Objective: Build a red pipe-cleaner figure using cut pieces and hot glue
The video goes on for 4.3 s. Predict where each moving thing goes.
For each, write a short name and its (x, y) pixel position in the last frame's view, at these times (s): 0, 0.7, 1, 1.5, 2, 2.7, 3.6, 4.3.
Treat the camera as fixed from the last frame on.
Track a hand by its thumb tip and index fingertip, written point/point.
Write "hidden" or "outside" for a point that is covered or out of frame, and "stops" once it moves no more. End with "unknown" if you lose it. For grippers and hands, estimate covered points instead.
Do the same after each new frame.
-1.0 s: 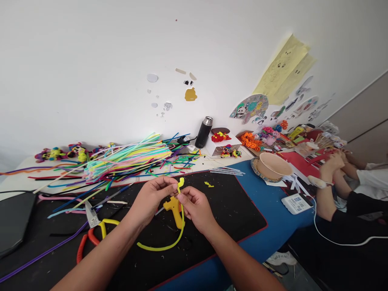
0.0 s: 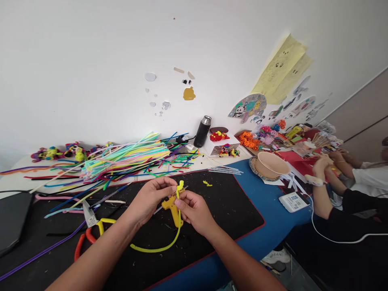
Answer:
yellow pipe cleaner: (179, 220) (179, 210) (179, 221) (175, 217) (166, 208) (148, 200) (167, 237) (169, 231)
left hand: (181, 188)/(177, 186) (181, 210)/(175, 208) (180, 224)/(171, 221) (178, 227)/(175, 221) (174, 222)/(170, 221) (169, 220)/(170, 217) (166, 201)/(164, 196) (169, 196)/(165, 194)
right hand: (175, 200)/(178, 204) (167, 206)/(172, 206) (169, 205)/(169, 204) (169, 203)/(166, 204) (172, 197)/(168, 195) (161, 211)/(161, 215) (167, 219)/(169, 227) (165, 199)/(167, 205)

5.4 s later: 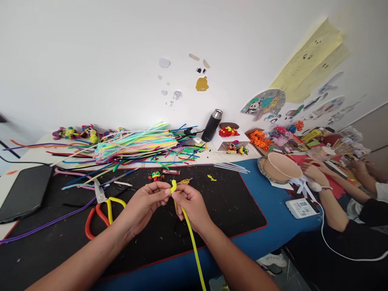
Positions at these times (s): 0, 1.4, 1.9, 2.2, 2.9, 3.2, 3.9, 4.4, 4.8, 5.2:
yellow pipe cleaner: (187, 221) (200, 222) (198, 225) (197, 225) (195, 228) (194, 229) (195, 229) (197, 228) stops
left hand: (173, 191)/(170, 188) (164, 196)/(177, 195) (168, 197)/(171, 199) (168, 195)/(171, 196) (168, 194)/(168, 196) (167, 194)/(167, 196) (168, 196)/(168, 198) (165, 197)/(172, 195) (163, 198)/(169, 198) (168, 196)/(172, 197)
right hand: (172, 192)/(173, 194) (170, 199)/(170, 203) (170, 198)/(168, 204) (169, 196)/(168, 203) (168, 196)/(168, 203) (168, 196)/(167, 204) (170, 199)/(170, 206) stops

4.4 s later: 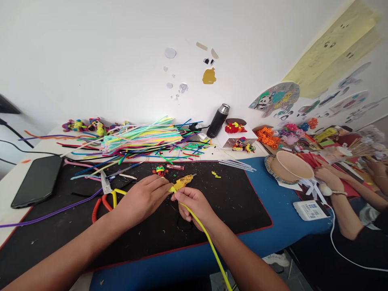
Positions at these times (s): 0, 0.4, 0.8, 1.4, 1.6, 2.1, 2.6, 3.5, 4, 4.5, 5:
yellow pipe cleaner: (200, 224) (201, 224) (202, 225) (192, 217) (190, 212) (176, 150) (201, 185) (189, 155) (191, 157) (190, 161) (191, 164)
left hand: (168, 192)/(175, 190) (167, 192)/(172, 193) (172, 191)/(175, 192) (170, 183)/(168, 186) (165, 176)/(162, 182) (139, 154)/(135, 162) (172, 167)/(168, 172) (177, 176)/(174, 180) (181, 178)/(180, 183) (177, 169)/(177, 170) (173, 165)/(172, 166)
right hand: (175, 192)/(172, 200) (175, 193)/(172, 201) (174, 194)/(172, 201) (178, 193)/(172, 200) (177, 195)/(174, 199) (185, 187)/(187, 197) (177, 180)/(176, 176) (174, 163)/(175, 170) (178, 165)/(180, 173) (180, 164)/(184, 174) (177, 166)/(178, 173)

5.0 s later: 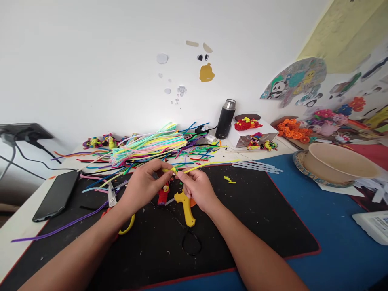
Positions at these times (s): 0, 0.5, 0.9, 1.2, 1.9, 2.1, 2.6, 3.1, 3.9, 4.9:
yellow pipe cleaner: (194, 168) (201, 170) (202, 163) (197, 158) (187, 159) (184, 162) (182, 164) (176, 170) (171, 170) (191, 193)
left hand: (173, 171)/(172, 172) (174, 176)/(177, 178) (175, 179)/(181, 182) (173, 181)/(179, 189) (176, 183)/(175, 188) (178, 183)/(177, 189) (176, 183)/(185, 184) (174, 170)/(172, 173) (168, 164)/(166, 164) (173, 178)/(178, 185)
right hand: (177, 172)/(180, 180) (177, 176)/(183, 187) (177, 178)/(191, 188) (176, 180)/(187, 189) (176, 176)/(182, 184) (176, 173)/(183, 183) (178, 171)/(185, 181) (181, 167)/(184, 179) (173, 180)/(176, 191) (180, 172)/(186, 185)

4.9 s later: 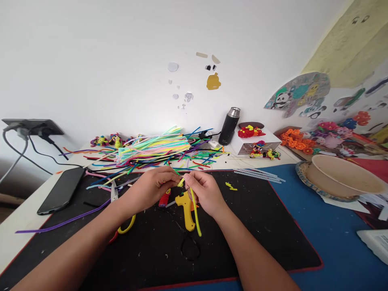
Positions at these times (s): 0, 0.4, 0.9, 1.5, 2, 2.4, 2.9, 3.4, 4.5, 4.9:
yellow pipe cleaner: (193, 196) (200, 190) (192, 204) (190, 205) (193, 204) (193, 204) (191, 201) (190, 200) (185, 201) (189, 200)
left hand: (177, 180)/(180, 188) (182, 189)/(180, 193) (179, 178)/(174, 180) (173, 173)/(176, 176) (174, 176)/(176, 175) (177, 188)/(177, 188) (182, 190)/(172, 185) (173, 176)/(171, 180) (172, 175)/(175, 178) (175, 180)/(177, 184)
right hand: (185, 174)/(189, 188) (189, 168)/(195, 182) (174, 179)/(182, 193) (175, 180)/(182, 193) (178, 179)/(183, 192) (177, 184)/(184, 194) (180, 180)/(185, 190) (176, 178)/(182, 192) (175, 183)/(181, 192) (179, 180)/(185, 191)

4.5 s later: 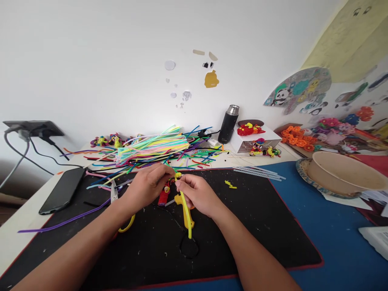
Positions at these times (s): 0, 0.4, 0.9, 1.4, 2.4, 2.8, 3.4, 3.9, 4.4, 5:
yellow pipe cleaner: (184, 200) (187, 198) (192, 195) (188, 197) (187, 194) (186, 195) (186, 194) (178, 193) (180, 184) (184, 191)
left hand: (170, 174)/(173, 177) (173, 179)/(175, 183) (175, 187)/(175, 189) (174, 178)/(168, 179) (169, 176)/(170, 178) (178, 190)/(173, 190) (170, 176)/(171, 180) (169, 175)/(170, 178) (171, 176)/(172, 180) (183, 190)/(169, 190)

